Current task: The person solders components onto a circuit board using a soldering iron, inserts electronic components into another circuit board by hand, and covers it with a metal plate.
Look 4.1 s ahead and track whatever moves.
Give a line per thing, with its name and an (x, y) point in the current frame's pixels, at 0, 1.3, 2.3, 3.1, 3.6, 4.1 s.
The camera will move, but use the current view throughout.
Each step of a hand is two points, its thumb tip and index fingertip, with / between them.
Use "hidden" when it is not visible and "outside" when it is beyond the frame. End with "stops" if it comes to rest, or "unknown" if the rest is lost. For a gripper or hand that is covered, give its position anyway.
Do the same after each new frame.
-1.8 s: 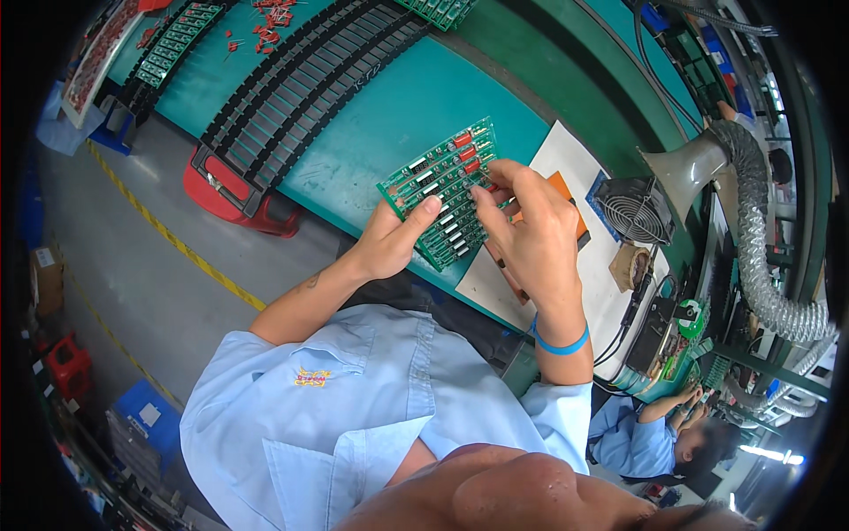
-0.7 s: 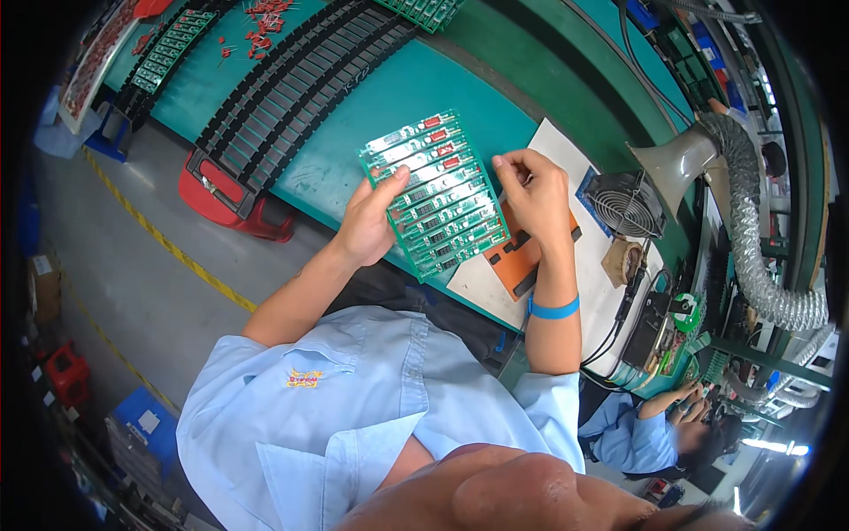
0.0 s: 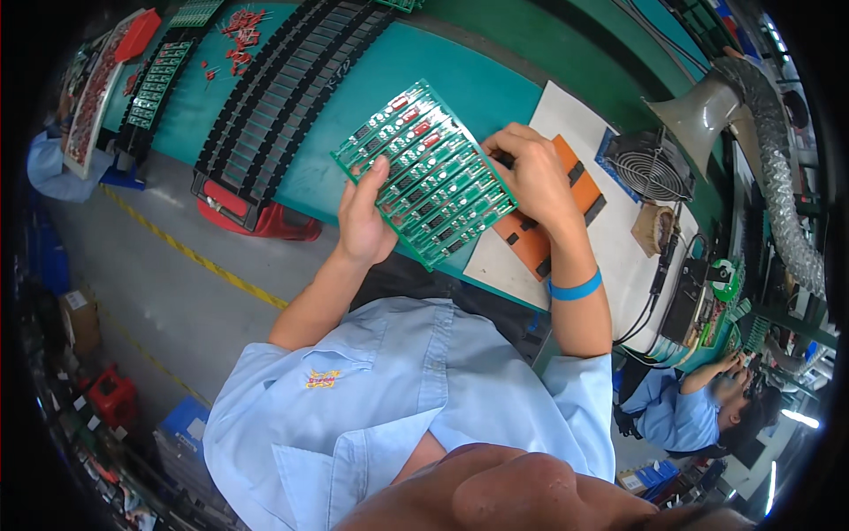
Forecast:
red capacitor: (430, 141) (441, 145) (444, 144) hidden hidden (412, 135)
red capacitor: hidden (489, 154) (458, 166) (459, 168) (460, 161) (424, 148)
left hand: (380, 161)/(401, 139) (393, 171)/(411, 137) (396, 172)/(413, 138) unknown
right hand: (487, 163)/(491, 155) (479, 166)/(476, 149) (464, 177)/(461, 157) (463, 176)/(462, 162) (462, 171)/(465, 153) (504, 140)/(508, 130)

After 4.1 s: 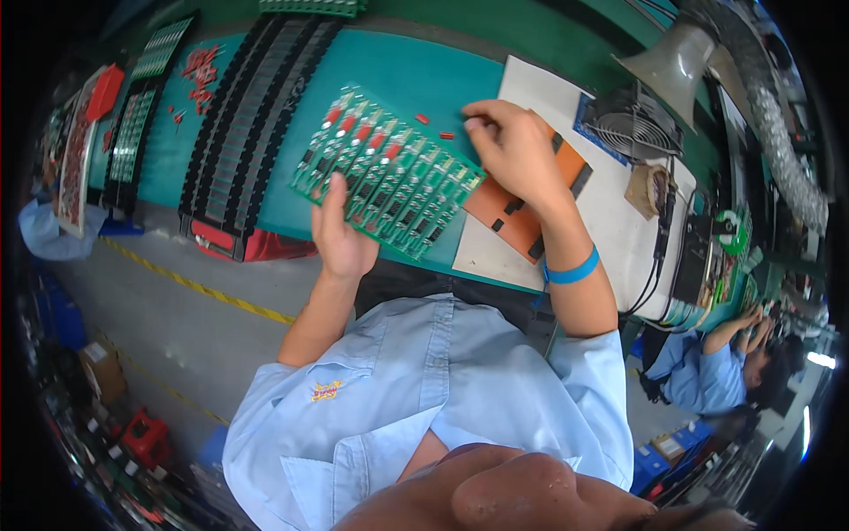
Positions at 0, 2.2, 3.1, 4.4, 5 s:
green circuit board panel with red capacitors: (383, 173) (373, 162) (381, 168) (360, 165) (362, 152)
red capacitor: (377, 139) (386, 139) (389, 141) (353, 130) (364, 121)
red capacitor: (391, 150) (400, 147) (404, 152) (368, 140) (379, 129)
red capacitor: hidden (423, 165) (418, 161) (383, 148) (396, 137)
left hand: (335, 179)/(352, 144) (351, 185)/(348, 142) (349, 181)/(351, 141) (348, 192)/(337, 153) (365, 184)/(350, 147)
right hand: (473, 125)/(475, 114) (428, 171)/(419, 153) (428, 159)/(433, 127) (451, 128)/(444, 115) (451, 127)/(438, 121)

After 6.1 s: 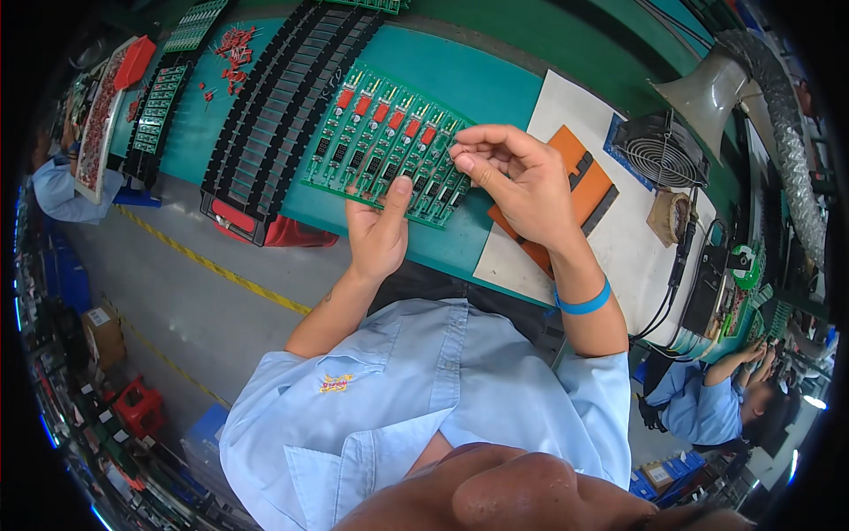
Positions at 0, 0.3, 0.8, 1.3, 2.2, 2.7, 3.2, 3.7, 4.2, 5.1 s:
green circuit board panel with red capacitors: (390, 147) (393, 147) (396, 148) (400, 149) (407, 150) (396, 154) (331, 180) (340, 195) (256, 230) (239, 255)
red capacitor: (397, 119) (400, 121) (406, 124) (411, 125) (422, 128) (400, 125) (312, 150) (337, 163) (247, 207) (229, 234)
red capacitor: (413, 127) (416, 129) (421, 132) (426, 134) (435, 137) (415, 134) (329, 154) (352, 171) (259, 205) (240, 233)
red capacitor: (428, 135) (431, 137) (436, 140) (441, 142) (449, 147) (431, 142) (345, 159) (367, 180) (272, 204) (252, 232)
red capacitor: (456, 151) (453, 156) (453, 159) (453, 158) (459, 155) (407, 159) (360, 164) (380, 188) hidden hidden
right hand: (462, 162)/(455, 140) (457, 169)/(452, 151) (458, 168)/(456, 153) (458, 170)/(455, 154) (462, 158)/(468, 149) (517, 104)/(513, 104) (476, 139)/(477, 125) (478, 150)/(477, 130) (295, 91)/(291, 67) (262, 55)/(267, 47)

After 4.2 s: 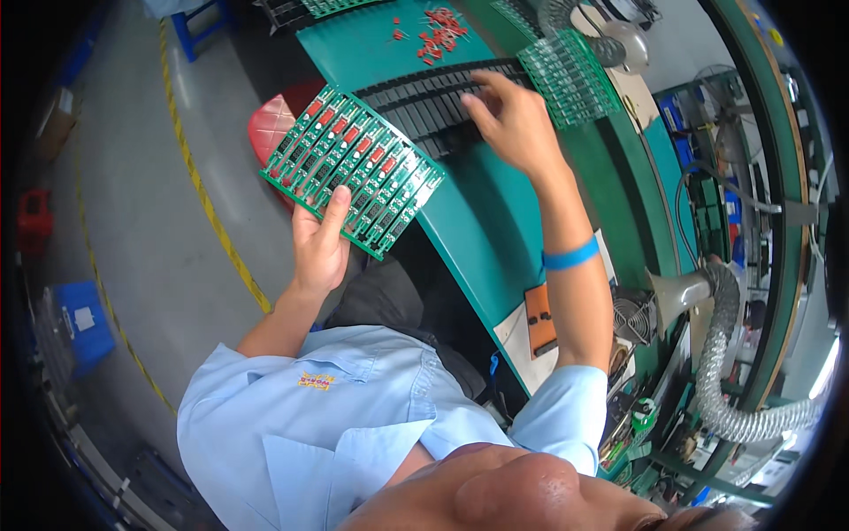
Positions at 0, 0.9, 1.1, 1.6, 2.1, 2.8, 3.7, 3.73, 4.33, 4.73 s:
green circuit board panel with red capacitors: (352, 170) (322, 176) (324, 183) (426, 205) (451, 220) (517, 223) (513, 229) stops
red capacitor: (363, 145) (333, 150) (337, 157) (449, 188) (471, 202) (534, 205) (535, 217) (535, 217) (539, 222) (539, 223)
red capacitor: (377, 154) (347, 160) (352, 168) (457, 204) (478, 217) (537, 219) (536, 232) stops
red capacitor: (389, 165) (360, 169) (365, 178) (464, 220) (483, 231) (539, 231) (539, 244) stops
red capacitor: hidden hidden hidden hidden (544, 233) (573, 267) (549, 278) stops
small bunch of red capacitors: hidden (443, 40) (487, 52) (547, 215) stops
left hand: (341, 195)/(339, 161) (317, 206)/(306, 169) (318, 212)/(309, 174) (401, 226)/(415, 192) (436, 242)/(440, 202) (505, 244)/(511, 214) (498, 260)/(513, 229) unknown
right hand: (472, 106)/(479, 86) (446, 46)/(453, 44) (488, 57)/(492, 55) (556, 221)/(560, 201) (554, 240)/(556, 228) (573, 274)/(577, 267) (544, 283)/(556, 280) stops

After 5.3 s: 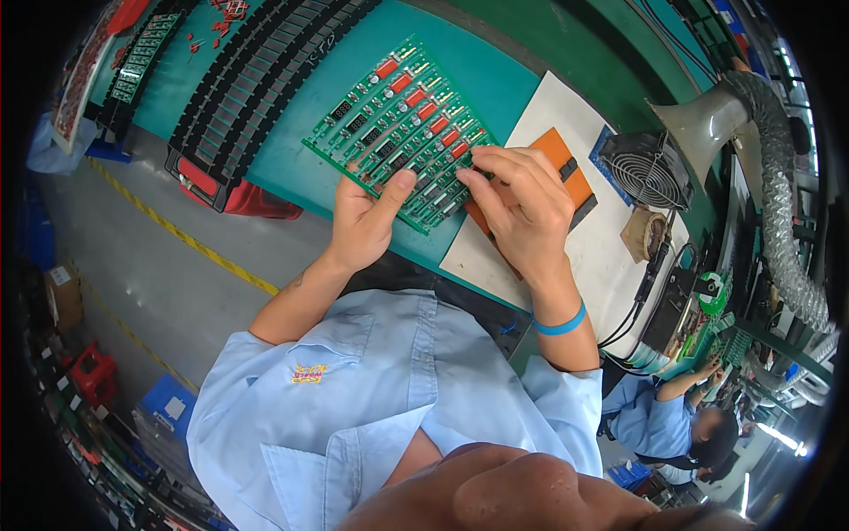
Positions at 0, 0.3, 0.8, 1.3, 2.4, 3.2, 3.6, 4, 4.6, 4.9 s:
green circuit board panel with red capacitors: (405, 137) (406, 138) (410, 140) (403, 141) (384, 138) (381, 132) (382, 132) (383, 132) (389, 134) (393, 138)
red capacitor: (427, 110) (424, 108) (425, 111) (420, 111) (381, 103) (387, 101) (389, 102) (393, 103) (402, 106) (403, 105)
red capacitor: (439, 125) (437, 123) (437, 127) (433, 127) (396, 114) (402, 112) (404, 114) (407, 115) (416, 118) (417, 118)
red capacitor: (450, 138) (448, 136) (449, 141) (445, 141) (410, 126) (417, 124) (419, 125) (422, 126) (429, 130) (429, 130)
red capacitor: (460, 150) (459, 148) (459, 154) (455, 154) (423, 139) (430, 134) (432, 135) (434, 137) (440, 141) (442, 143)
red capacitor: (472, 167) (470, 164) (468, 168) (466, 167) (438, 150) (444, 144) (445, 145) (447, 146) (452, 152) (454, 156)
left hand: (406, 180)/(408, 140) (404, 173)/(404, 134) (401, 180)/(401, 134) (396, 176)/(388, 130) (364, 165)/(355, 126) (377, 173)/(361, 124) (381, 174)/(365, 125) (383, 173)/(370, 127) (385, 175)/(375, 128) (387, 171)/(383, 125)
right hand: (470, 178)/(477, 167) (474, 167)/(492, 144) (471, 173)/(490, 135) (487, 154)/(501, 127) (493, 159)/(494, 143) (465, 175)/(474, 156) (467, 173)/(474, 156) (467, 173)/(472, 163) (465, 174)/(471, 163) (466, 165)/(486, 137)

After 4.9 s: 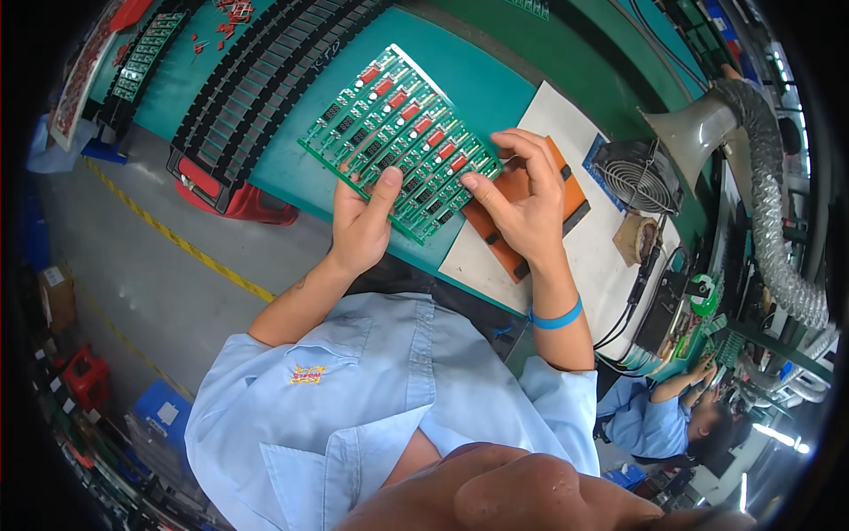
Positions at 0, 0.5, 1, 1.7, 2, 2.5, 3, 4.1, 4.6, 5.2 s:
green circuit board panel with red capacitors: (399, 145) (354, 147) (359, 144) (378, 123) (379, 124) hidden hidden (429, 154) (537, 227) (529, 226)
red capacitor: (410, 113) (358, 109) (363, 107) (398, 98) (397, 99) hidden hidden (451, 115) (562, 207) (545, 208)
red capacitor: (423, 126) (371, 120) (376, 118) (412, 109) (410, 109) hidden hidden (460, 134) (560, 220) (543, 223)
red capacitor: (435, 138) (386, 130) (390, 128) (425, 118) (424, 120) hidden hidden (467, 151) (558, 235) (542, 239)
red capacitor: (447, 151) (399, 142) (403, 139) (437, 129) (437, 130) hidden hidden (474, 169) (558, 249) (540, 252)
red capacitor: (459, 163) (412, 151) (415, 151) (447, 140) (449, 141) hidden hidden (482, 188) (556, 262) (538, 266)
red capacitor: (468, 175) (424, 162) (428, 163) hidden hidden hidden hidden (489, 205) (555, 276) (537, 280)
red capacitor: hidden (447, 112) (453, 122) (502, 140) (495, 157) (475, 159) (468, 166) (495, 223) (555, 288) (537, 292)
green circuit board panel: (528, 7) (528, 7) (528, 7) (528, 7) (528, 7) (528, 7) (528, 7) (528, 7) (528, 7) (557, 48)
left hand: (394, 178)/(389, 132) (351, 170)/(343, 135) (355, 169)/(348, 134) (379, 148)/(372, 113) (374, 151)/(367, 114) unknown
right hand: (470, 172)/(489, 146) (476, 112)/(466, 91) (473, 127)/(460, 110) (506, 149)/(505, 132) (496, 164)/(501, 143) (470, 171)/(476, 152) (463, 173)/(472, 160) (523, 203)/(513, 182) (573, 284)/(574, 266) (558, 293)/(562, 273)

